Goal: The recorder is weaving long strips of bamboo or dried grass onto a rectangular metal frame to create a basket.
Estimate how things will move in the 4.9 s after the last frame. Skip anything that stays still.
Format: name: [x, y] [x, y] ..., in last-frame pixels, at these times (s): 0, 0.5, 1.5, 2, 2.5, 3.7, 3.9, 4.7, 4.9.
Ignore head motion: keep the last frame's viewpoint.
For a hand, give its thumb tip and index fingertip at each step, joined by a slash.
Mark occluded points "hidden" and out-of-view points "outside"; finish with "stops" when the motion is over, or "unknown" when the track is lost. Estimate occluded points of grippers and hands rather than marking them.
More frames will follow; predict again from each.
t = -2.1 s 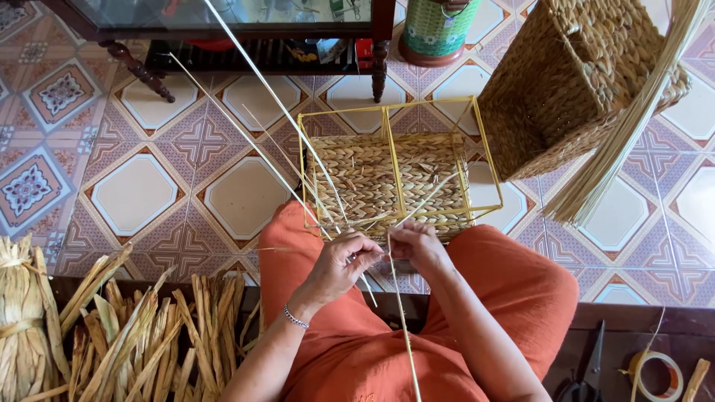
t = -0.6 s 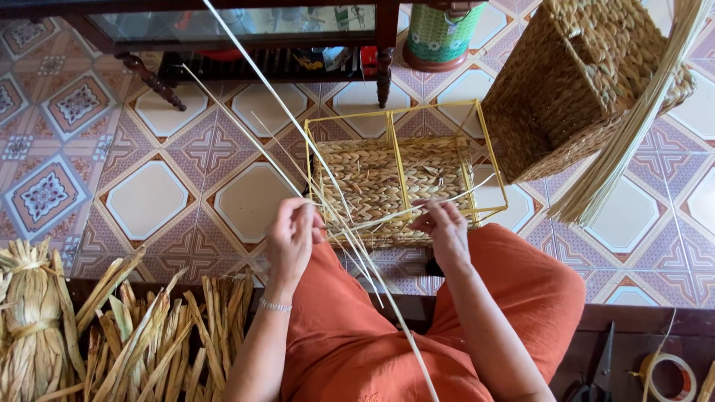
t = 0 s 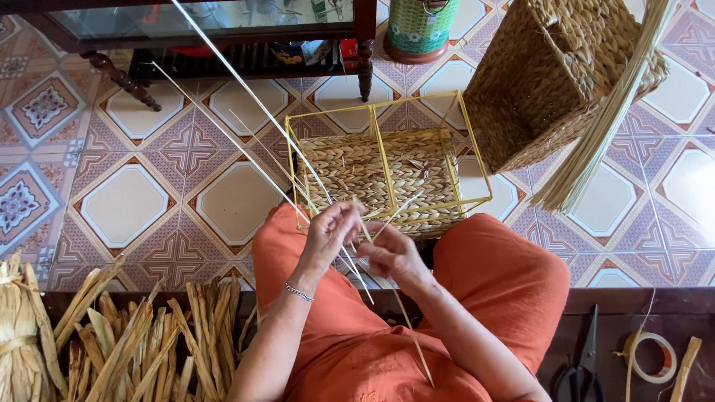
long pale bamboo strip: hidden hidden hidden [591, 197] [588, 186] [529, 250] [519, 245] [532, 239] [466, 220]
bamboo strip offcut: [397, 296] [636, 361] hidden hidden hidden hidden hidden hidden hidden
short bamboo strip: [393, 216] [359, 213] [360, 234] [358, 230] [359, 226] [374, 220] [374, 220] [374, 220] hidden
left hand: [352, 213]/[358, 211] [345, 218]/[339, 198] [342, 217]/[341, 210] [344, 217]/[343, 208] [346, 216]/[344, 208] [356, 220]/[335, 198] [449, 255]/[451, 256] [449, 295]/[450, 291] [394, 293]/[395, 290]
right hand: [371, 245]/[369, 224] outside [580, 202]/[573, 204] [582, 243]/[579, 252] [577, 213]/[574, 212] [485, 311]/[482, 320] [467, 304]/[471, 315] [556, 178]/[551, 187] [578, 160]/[576, 170]

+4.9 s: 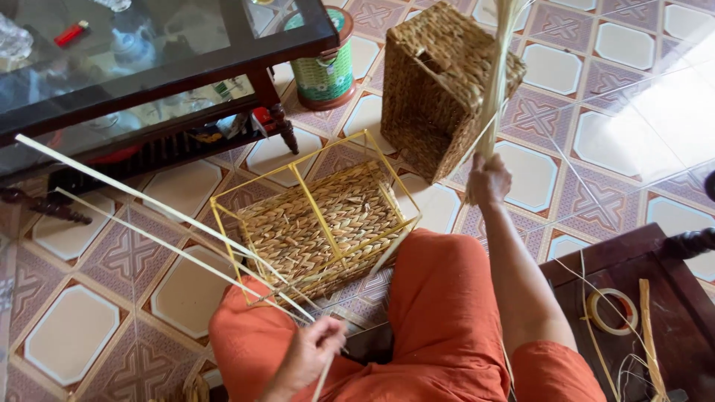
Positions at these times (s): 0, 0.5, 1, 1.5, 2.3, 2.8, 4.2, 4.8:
long pale bamboo strip: [393, 246] [225, 243] [148, 326] [260, 289] [196, 301] [107, 307] [234, 201] [243, 196]
left hand: [346, 339]/[347, 336] [259, 338]/[254, 333] [262, 278]/[267, 275] [307, 289]/[307, 286] [310, 285]/[308, 273] [219, 285]/[225, 281] [304, 269]/[297, 264] [306, 266]/[306, 258]
right hand: [477, 158]/[481, 167] [469, 147]/[484, 149] [361, 250]/[351, 243] [352, 242]/[341, 240] [369, 238]/[363, 240] [355, 256]/[349, 258] [309, 251]/[313, 246] [319, 283]/[315, 274]

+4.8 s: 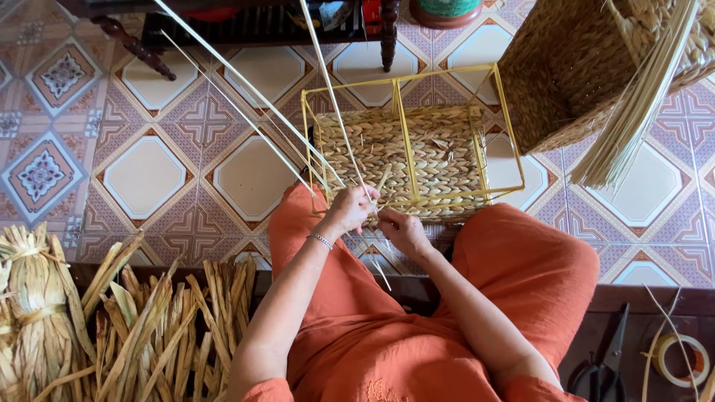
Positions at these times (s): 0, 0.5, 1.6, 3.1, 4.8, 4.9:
long pale bamboo strip: [335, 112] [250, 103] [381, 201] [418, 219] [287, 271] [276, 257]
left hand: [375, 204]/[376, 196] [356, 187]/[355, 185] [383, 209]/[379, 192] [420, 222]/[419, 218] unknown
right hand: [380, 225]/[379, 215] [384, 218]/[382, 217] [398, 205]/[401, 202] [427, 223]/[423, 225] [510, 293]/[493, 305] [512, 251]/[499, 259]

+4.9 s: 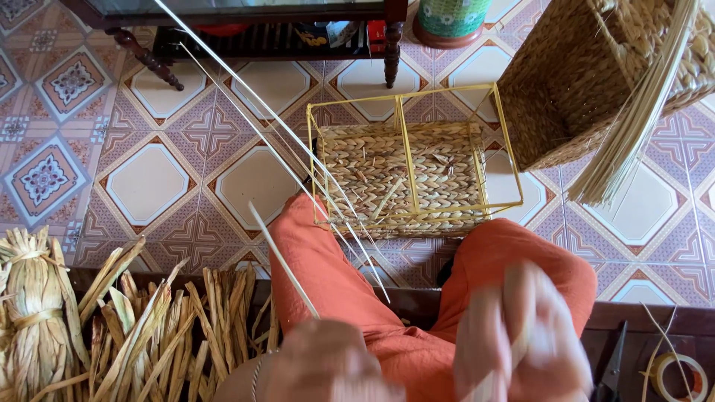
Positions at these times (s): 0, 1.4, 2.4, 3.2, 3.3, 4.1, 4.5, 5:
long pale bamboo strip: [288, 271] [425, 188] [454, 163] [463, 171] [463, 169] [451, 162] [469, 153] [438, 155]
thin split bamboo strip: hidden [364, 308] [388, 293] [384, 294] [368, 297] [392, 286] [342, 288] [351, 292]
left hand: [379, 367]/[377, 352] [330, 225]/[338, 226] [361, 213]/[362, 207] [341, 201]/[340, 200] [331, 195]/[331, 196] [361, 220]/[363, 222] [340, 207]/[343, 219] [326, 212]/[333, 219]
right hand: [517, 272]/[504, 280] [426, 186]/[418, 187] [391, 185]/[384, 192] [396, 183]/[389, 191] [399, 182]/[392, 188] [381, 208]/[374, 209] [387, 205]/[376, 209] [390, 207]/[381, 212]

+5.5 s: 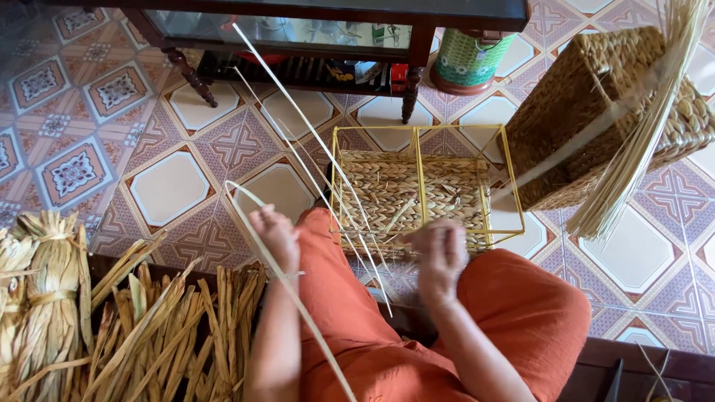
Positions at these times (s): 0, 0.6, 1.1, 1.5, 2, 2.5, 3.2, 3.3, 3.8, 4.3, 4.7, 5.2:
long pale bamboo strip: [514, 186] [407, 154] [357, 123] [349, 115] [380, 130] [375, 128] [382, 128] [381, 127] [358, 122] [332, 128] [363, 122] [326, 130]
thin split bamboo strip: [288, 290] [443, 300] [369, 293] stops
left hand: [273, 205]/[282, 208] [307, 210]/[295, 218] [381, 201]/[384, 198] [373, 168]/[375, 163] [389, 222]/[387, 221] [388, 225]/[388, 227] [389, 230]/[387, 229] [389, 230]/[388, 229] [386, 225]/[385, 228] [378, 235]/[388, 227] [378, 233]/[393, 224] [390, 236]/[390, 226]
right hand: [430, 225]/[424, 229] [407, 219]/[397, 215] [394, 236]/[384, 230] [411, 241]/[407, 239] [404, 242]/[402, 231] [394, 241]/[393, 227] [387, 243]/[388, 242] [387, 243]/[389, 242] [382, 245]/[380, 245] [390, 243]/[388, 245] [380, 248]/[384, 244] [403, 218]/[414, 221]

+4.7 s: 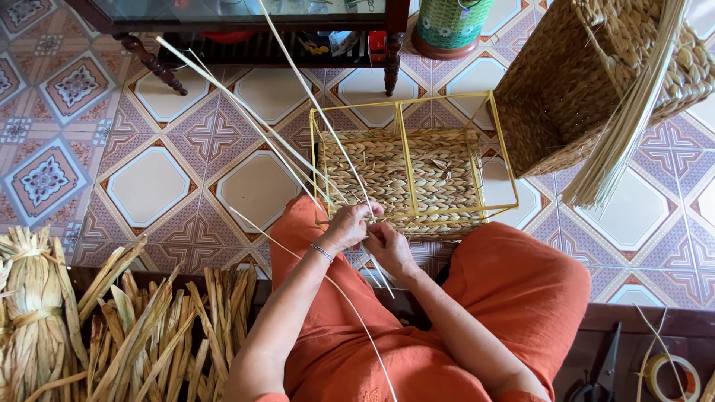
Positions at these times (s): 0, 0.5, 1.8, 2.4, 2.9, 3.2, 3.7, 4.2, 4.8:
long pale bamboo strip: [322, 115] [279, 128] [399, 120] [312, 156] stops
thin split bamboo strip: [346, 298] [346, 298] [346, 298] [346, 298] [422, 306] [290, 130] [366, 104] [380, 128] [324, 118]
left hand: [366, 221]/[380, 210] [378, 222]/[377, 212] [378, 218]/[382, 216] [297, 279]/[312, 264] [311, 252]/[312, 252] [333, 180]/[341, 180] [394, 185]/[390, 186] [389, 206]/[382, 210] [389, 210]/[386, 208]
right hand: [369, 235]/[372, 231] [390, 203]/[401, 205] [394, 220]/[400, 217] [393, 231]/[399, 230] [390, 235]/[396, 233] [390, 236]/[397, 234] [391, 236]/[397, 233] [398, 224]/[402, 220] [400, 220]/[406, 219]

